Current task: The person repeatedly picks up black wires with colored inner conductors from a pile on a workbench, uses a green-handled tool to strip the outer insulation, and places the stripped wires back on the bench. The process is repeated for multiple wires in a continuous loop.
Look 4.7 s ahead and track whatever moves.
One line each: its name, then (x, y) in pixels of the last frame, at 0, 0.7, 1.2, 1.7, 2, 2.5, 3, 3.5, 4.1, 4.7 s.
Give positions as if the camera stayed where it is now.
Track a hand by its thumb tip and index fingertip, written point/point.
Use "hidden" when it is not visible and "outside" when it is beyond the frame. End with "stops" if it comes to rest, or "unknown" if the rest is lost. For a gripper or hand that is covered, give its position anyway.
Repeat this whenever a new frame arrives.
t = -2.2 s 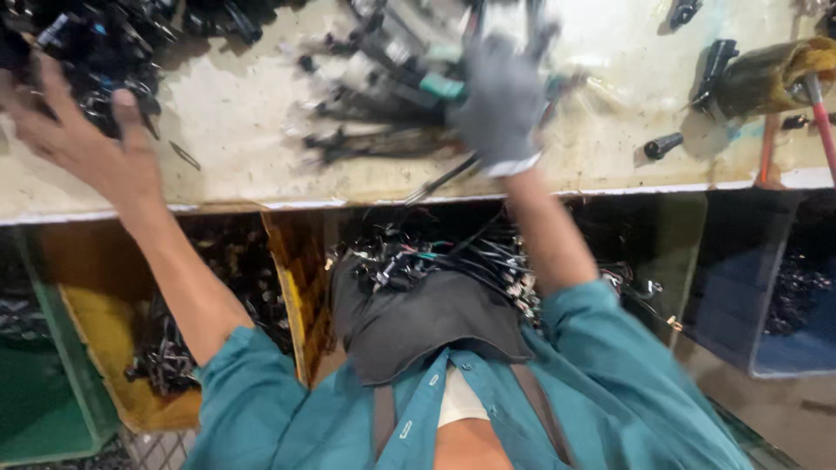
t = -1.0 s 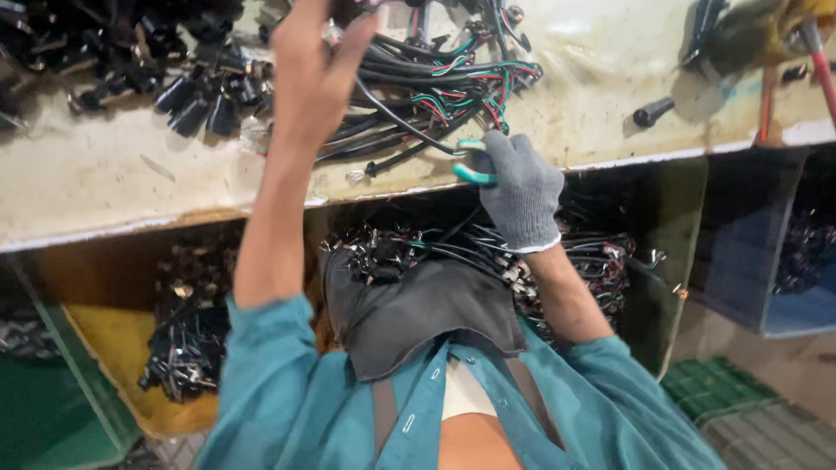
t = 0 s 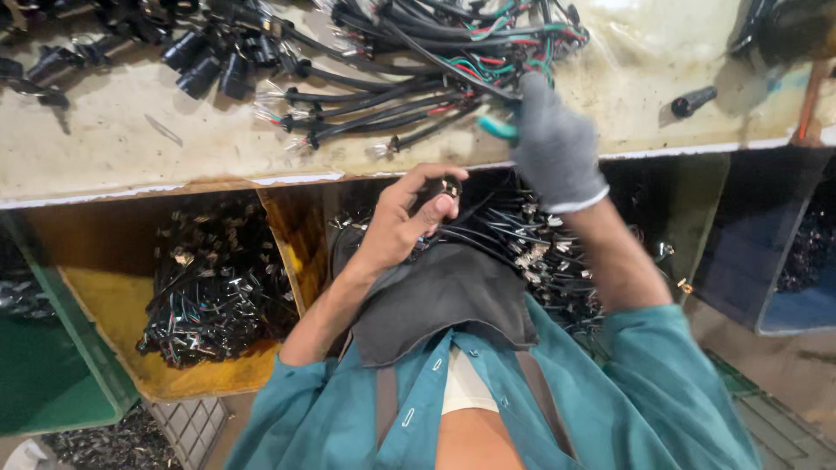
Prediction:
green-handled pliers: (504, 120) (493, 210) (503, 252) (504, 215) (479, 228) (522, 205) (552, 118) (480, 137) (512, 143) (459, 238)
black cable with colored wires: (444, 65) (386, 236) (391, 247) (377, 238) (395, 188) (399, 193) (419, 214) hidden hidden hidden
black ignition lock barrel: (444, 191) (446, 203) (429, 213) (438, 222) (431, 203) (442, 207) (466, 230) hidden hidden hidden
black cable with colored wires: hidden hidden hidden hidden hidden hidden hidden hidden (432, 99) (372, 154)
black ignition lock barrel: hidden hidden hidden hidden hidden hidden hidden hidden (287, 148) (415, 213)
left hand: (448, 197)/(458, 175) (452, 207)/(456, 174) (460, 226)/(465, 192) (444, 219)/(461, 189) (454, 210)/(465, 191) (455, 217)/(464, 196) (462, 249)/(469, 210) (296, 126)/(272, 94) (287, 160)/(311, 128) (443, 219)/(444, 182)
right hand: (498, 114)/(524, 82) (470, 188)/(465, 169) (460, 243)/(464, 214) (466, 229)/(455, 209) (460, 202)/(457, 197) (478, 201)/(483, 177) (530, 153)/(526, 135) (482, 123)/(485, 111) (513, 140)/(524, 98) (453, 199)/(446, 191)

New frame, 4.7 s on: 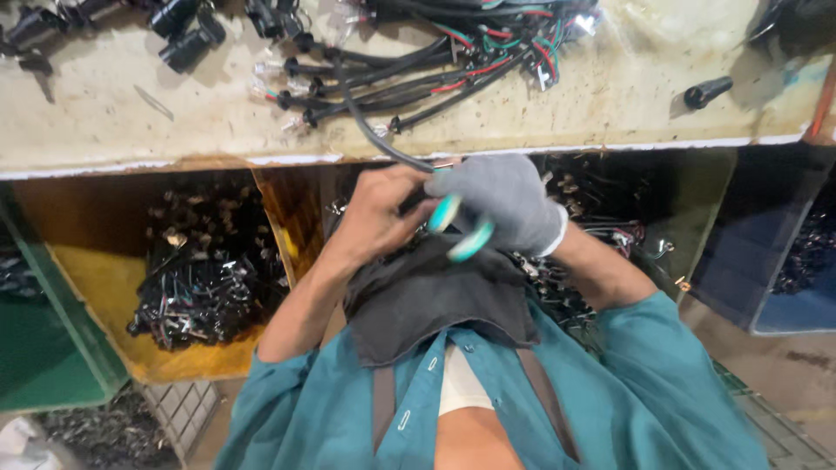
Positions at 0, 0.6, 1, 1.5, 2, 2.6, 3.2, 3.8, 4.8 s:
green-handled pliers: (460, 226) (589, 98) (517, 67) (532, 105) (481, 97) (475, 140) (474, 190) (589, 118) (487, 235)
black cable with colored wires: (372, 134) (443, 157) hidden hidden hidden hidden hidden hidden hidden
black ignition lock barrel: (415, 198) (476, 219) hidden hidden hidden hidden hidden hidden hidden
black cable with colored wires: hidden hidden hidden hidden (414, 23) (387, 88) (358, 114) (482, 193) hidden
black ignition lock barrel: hidden hidden hidden hidden outside (388, 167) (422, 187) hidden hidden
left hand: (444, 205)/(446, 167) (461, 236)/(482, 176) (355, 151)/(371, 121) (256, 18)/outside (242, 5)/outside (384, 165)/(401, 144) (445, 181)/(451, 159) (443, 231)/(486, 188) (439, 186)/(455, 163)
right hand: (455, 184)/(448, 176) (507, 135)/(514, 117) (490, 76)/(501, 21) (542, 93)/(547, 63) (513, 85)/(502, 38) (490, 134)/(489, 112) (447, 190)/(450, 182) (541, 99)/(548, 96) (464, 207)/(455, 184)

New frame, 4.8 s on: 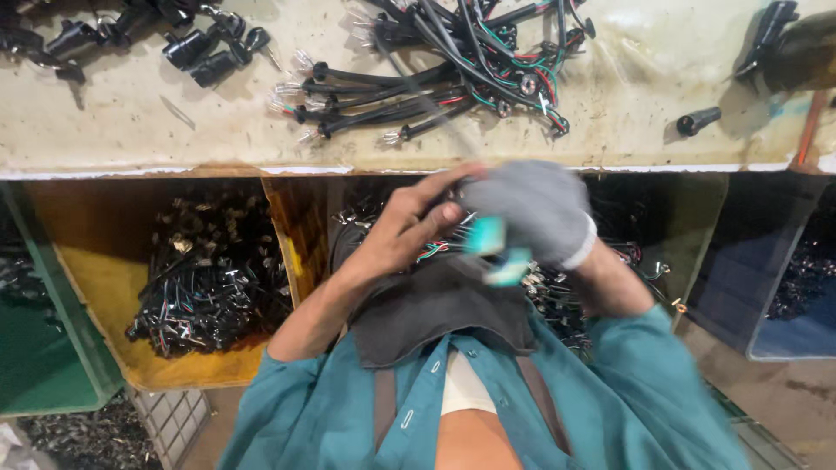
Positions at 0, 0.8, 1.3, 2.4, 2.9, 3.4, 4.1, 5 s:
green-handled pliers: (494, 251) (548, 135) (486, 146) (621, 199) (529, 174) (521, 144) (618, 252) (481, 162)
black cable with colored wires: (438, 115) (483, 212) hidden hidden hidden hidden hidden hidden
black cable with colored wires: hidden hidden (456, 63) (394, 146) hidden hidden hidden hidden
black ignition lock barrel: hidden hidden (229, 64) (449, 221) hidden hidden hidden hidden
black cable with colored wires: hidden hidden hidden hidden (499, 69) (457, 95) (412, 129) hidden
black ignition lock barrel: hidden hidden hidden hidden hidden (409, 82) (451, 229) hidden
left hand: (448, 202)/(463, 181) (469, 247)/(486, 211) (210, 78)/(190, 55) (476, 232)/(478, 192) (406, 27)/(406, 13) (446, 83)/(446, 43) (469, 235)/(474, 202) unknown
right hand: (472, 223)/(465, 201) (505, 142)/(515, 128) (506, 147)/(499, 127) (531, 193)/(535, 179) (512, 173)/(534, 139) (498, 155)/(508, 130) (533, 222)/(540, 206) (503, 159)/(499, 142)

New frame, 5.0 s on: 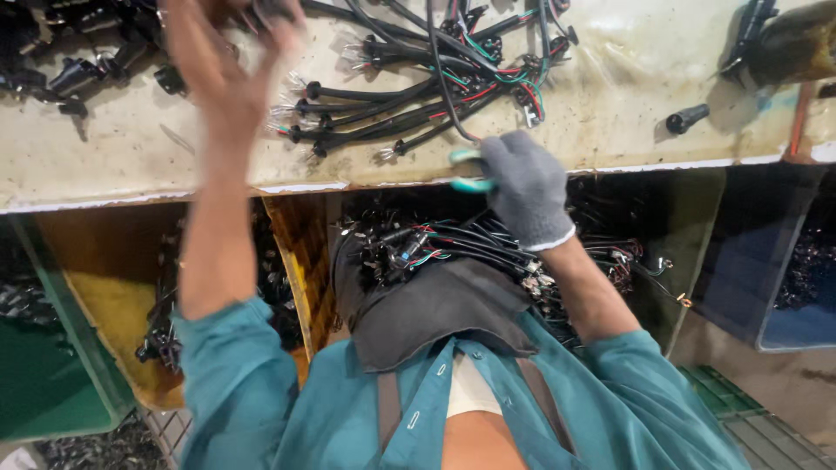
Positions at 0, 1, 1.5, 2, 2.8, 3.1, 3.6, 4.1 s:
green-handled pliers: (473, 170) (627, 170) (496, 172) (474, 168) (629, 234) (616, 127) (516, 139) (587, 127)
black cable with colored wires: (441, 81) (412, 141) (479, 278) (479, 278) hidden hidden hidden hidden
black ignition lock barrel: hidden (451, 224) (411, 257) (411, 257) hidden hidden hidden hidden
black cable with colored wires: hidden hidden (433, 62) (429, 82) (452, 141) (503, 217) (497, 256) (507, 241)
black ignition lock barrel: hidden hidden hidden hidden (463, 238) (453, 251) (437, 274) (445, 252)
right hand: (495, 166)/(490, 149) (536, 190)/(539, 196) (514, 140)/(502, 117) (500, 164)/(498, 154) (549, 204)/(536, 233) (566, 128)/(557, 139) (522, 153)/(533, 120) (560, 132)/(573, 105)

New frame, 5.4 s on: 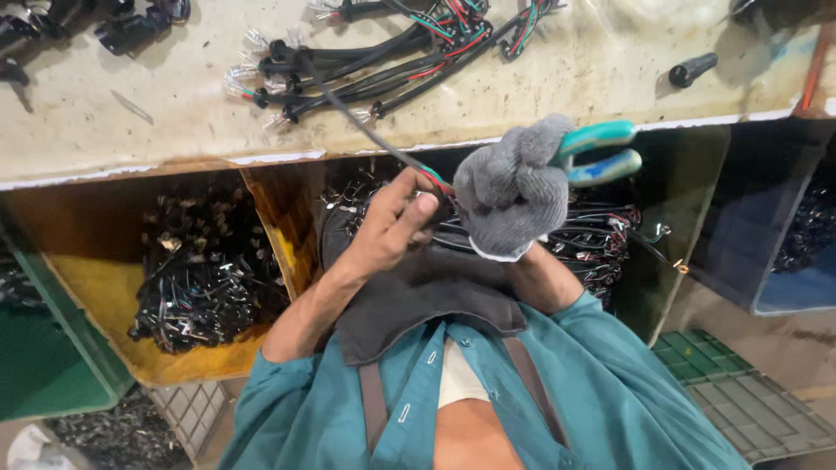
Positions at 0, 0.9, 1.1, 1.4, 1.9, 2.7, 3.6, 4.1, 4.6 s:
green-handled pliers: (593, 153) (453, 127) (537, 94) (484, 229) (577, 95) outside (493, 154) (504, 109) (513, 74)
black cable with colored wires: hidden (396, 50) (456, 41) (440, 77) (419, 116) (463, 236) hidden hidden hidden
black ignition lock barrel: hidden hidden hidden (424, 189) (448, 209) hidden hidden hidden hidden
red and green wire scraps: hidden hidden hidden hidden hidden outside (424, 43) hidden hidden
right hand: (530, 169)/(531, 174) (476, 125)/(476, 98) (486, 119)/(487, 96) (452, 191)/(445, 172) (484, 132)/(495, 102) outside (455, 154)/(491, 79) (789, 19)/outside (519, 69)/(532, 49)

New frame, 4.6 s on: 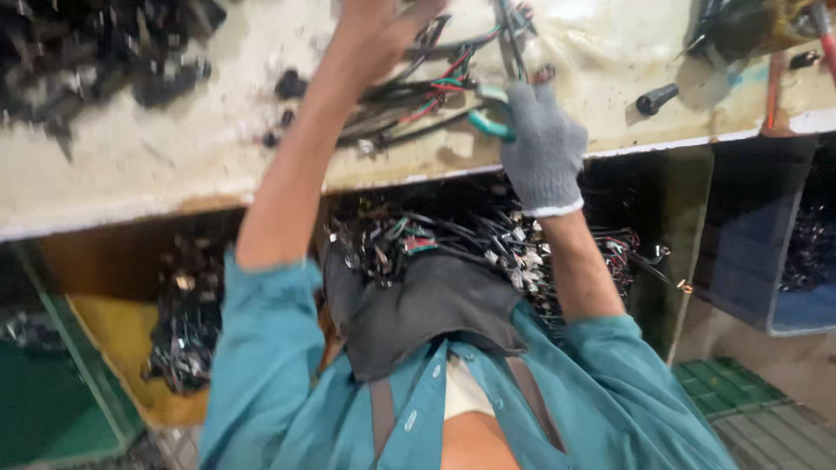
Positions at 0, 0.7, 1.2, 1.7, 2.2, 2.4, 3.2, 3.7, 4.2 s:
green-handled pliers: (492, 114) (456, 237) (586, 139) (526, 38) (538, 141) (549, 149) (547, 162) (512, 237) (657, 189)
black cable with colored wires: (509, 46) (455, 103) (447, 118) (528, 225) (457, 267) (457, 267) (457, 267) hidden hidden
black ignition lock barrel: hidden (433, 193) (441, 213) hidden hidden hidden hidden hidden hidden
black cable with colored wires: hidden (448, 130) (448, 130) (448, 130) (488, 136) (491, 138) (506, 132) (396, 180) (395, 165)
black ignition lock barrel: hidden hidden hidden hidden hidden (497, 36) (481, 159) (449, 200) (445, 220)
right hand: (498, 109)/(507, 92) (465, 205)/(458, 189) (519, 152)/(505, 174) (480, 37)/(478, 52) (550, 147)/(544, 118) (551, 149)/(555, 118) (564, 163)/(563, 127) (477, 207)/(481, 200) (556, 188)/(556, 191)

